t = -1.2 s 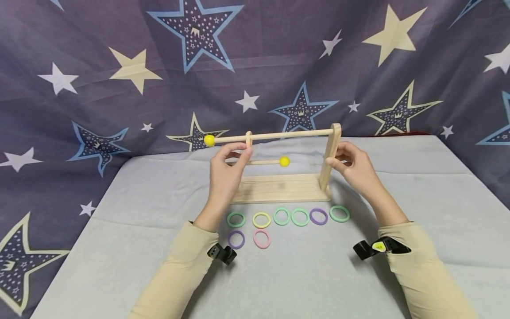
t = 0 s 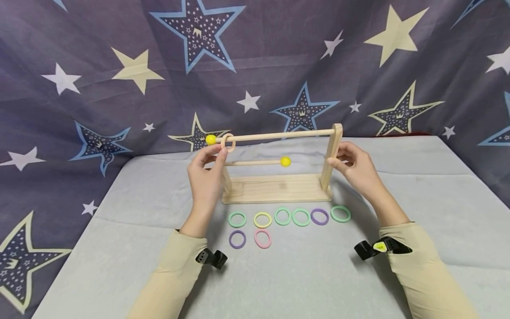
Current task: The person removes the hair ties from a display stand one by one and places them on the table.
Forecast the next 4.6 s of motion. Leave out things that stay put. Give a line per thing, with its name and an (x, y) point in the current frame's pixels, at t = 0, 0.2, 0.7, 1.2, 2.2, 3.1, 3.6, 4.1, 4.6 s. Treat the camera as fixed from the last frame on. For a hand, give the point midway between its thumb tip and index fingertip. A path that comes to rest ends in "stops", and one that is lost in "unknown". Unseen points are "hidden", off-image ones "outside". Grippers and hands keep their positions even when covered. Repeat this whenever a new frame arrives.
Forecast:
peach hair tie: (229, 143) (224, 143) (219, 143) (212, 141) (207, 139) (209, 157) (217, 163) (247, 180) (262, 199)
left hand: (220, 147) (215, 147) (208, 149) (203, 147) (198, 144) (205, 162) (215, 170) (237, 188) (252, 205)

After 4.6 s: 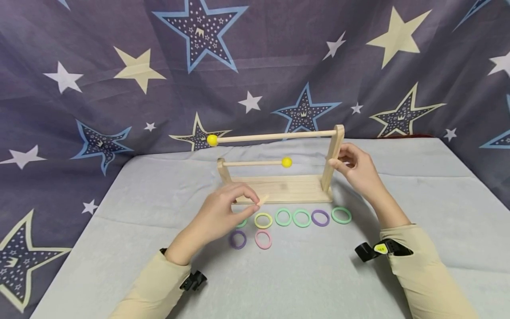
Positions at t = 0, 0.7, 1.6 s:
peach hair tie: (263, 199) (282, 220) (286, 236)
left hand: (253, 206) (271, 223) (278, 238)

